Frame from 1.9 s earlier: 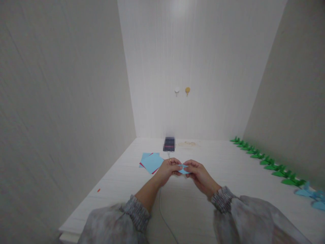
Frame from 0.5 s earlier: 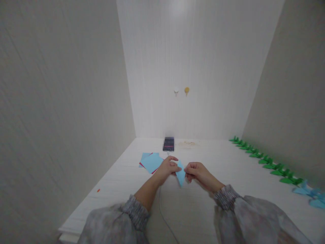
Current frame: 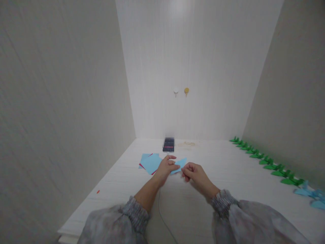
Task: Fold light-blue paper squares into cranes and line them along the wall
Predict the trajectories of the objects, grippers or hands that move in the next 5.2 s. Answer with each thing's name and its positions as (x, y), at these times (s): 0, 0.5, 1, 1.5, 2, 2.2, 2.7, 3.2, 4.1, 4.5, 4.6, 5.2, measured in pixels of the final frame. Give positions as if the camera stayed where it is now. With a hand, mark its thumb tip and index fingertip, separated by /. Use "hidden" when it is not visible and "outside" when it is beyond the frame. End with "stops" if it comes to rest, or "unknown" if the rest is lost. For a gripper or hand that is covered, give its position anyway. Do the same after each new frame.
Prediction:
left hand: (180, 166)/(176, 158) (181, 170)/(177, 161) (182, 166)/(178, 161) (181, 168)/(176, 162) (182, 169)/(175, 163) (181, 168)/(175, 163) (182, 169)/(178, 164) (183, 167)/(180, 164) stops
right hand: (182, 168)/(184, 172) (181, 173)/(180, 173) (184, 169)/(183, 170) (183, 171)/(181, 172) (184, 169)/(183, 171) (184, 169)/(183, 171) (185, 167)/(185, 169) (186, 166)/(187, 169) (186, 164)/(186, 166) stops

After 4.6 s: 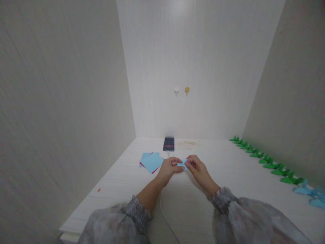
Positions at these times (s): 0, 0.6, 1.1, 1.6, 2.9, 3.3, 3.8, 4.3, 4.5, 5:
partly folded light-blue paper crane: (184, 165) (184, 165) (185, 165) (183, 165) (184, 171) stops
left hand: (185, 168)/(182, 163) (185, 168)/(181, 163) (185, 167)/(182, 165) (183, 166)/(179, 164) (185, 174)/(179, 166) (183, 170)/(174, 164) (183, 172)/(178, 166) (184, 175)/(178, 165) (183, 177)/(178, 165) (181, 172)/(179, 164)
right hand: (186, 163)/(186, 165) (186, 163)/(187, 165) (186, 164)/(189, 159) (186, 163)/(188, 158) (185, 166)/(183, 162) (183, 168)/(183, 162) (185, 172)/(184, 162) (184, 170)/(185, 162) (184, 169)/(186, 160) (184, 169)/(187, 160)

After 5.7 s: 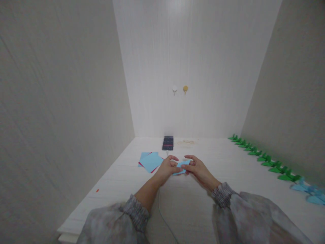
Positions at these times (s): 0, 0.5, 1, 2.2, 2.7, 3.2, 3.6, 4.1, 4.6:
partly folded light-blue paper crane: (181, 166) (181, 161) (180, 164) (182, 168) (181, 162) (182, 167) (183, 165) (183, 163) (181, 159)
left hand: (183, 170)/(178, 161) (182, 164)/(180, 161) (183, 166)/(180, 164) (184, 170)/(180, 168) (183, 164)/(179, 164) (183, 160)/(180, 161) (181, 159)/(179, 160) (182, 161)/(179, 159) (179, 158)/(178, 158)
right hand: (183, 165)/(184, 157) (184, 164)/(183, 163) (185, 162)/(184, 167) (191, 154)/(184, 161) (183, 165)/(181, 165) (182, 168)/(184, 170) (184, 166)/(183, 166) (185, 166)/(182, 167) (185, 162)/(183, 161)

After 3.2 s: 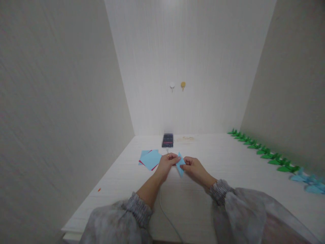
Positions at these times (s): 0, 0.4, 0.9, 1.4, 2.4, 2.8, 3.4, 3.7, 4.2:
partly folded light-blue paper crane: (181, 165) (181, 162) (181, 161) (179, 157) (179, 161) (179, 161) (180, 161) stops
left hand: (181, 158)/(179, 159) (179, 157)/(178, 158) (180, 158)/(178, 157) (177, 156)/(177, 156) (181, 163)/(177, 157) (180, 164)/(176, 158) stops
right hand: (181, 166)/(183, 167) (182, 164)/(181, 163) (184, 164)/(181, 164) (183, 159)/(181, 159) (182, 162)/(182, 165) (182, 164)/(182, 166) (183, 161)/(184, 163) (183, 161)/(184, 163) (183, 161)/(186, 158)

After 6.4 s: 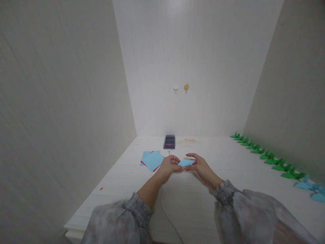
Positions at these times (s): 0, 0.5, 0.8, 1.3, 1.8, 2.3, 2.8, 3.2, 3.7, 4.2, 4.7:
left hand: (185, 169)/(179, 161) (184, 169)/(180, 160) (185, 171)/(180, 161) (184, 168)/(180, 158) (184, 165)/(181, 157) (184, 164)/(182, 162) (183, 162)/(182, 160) (184, 161)/(181, 157) (185, 163)/(182, 157) (184, 160)/(183, 158) (184, 158)/(182, 157)
right hand: (186, 168)/(186, 155) (186, 168)/(185, 155) (186, 168)/(185, 156) (186, 164)/(186, 154) (187, 163)/(186, 156) (186, 162)/(185, 162) (187, 162)/(186, 162) (187, 162)/(186, 162) (186, 162)/(185, 161) (187, 161)/(186, 161) (188, 159)/(186, 162)

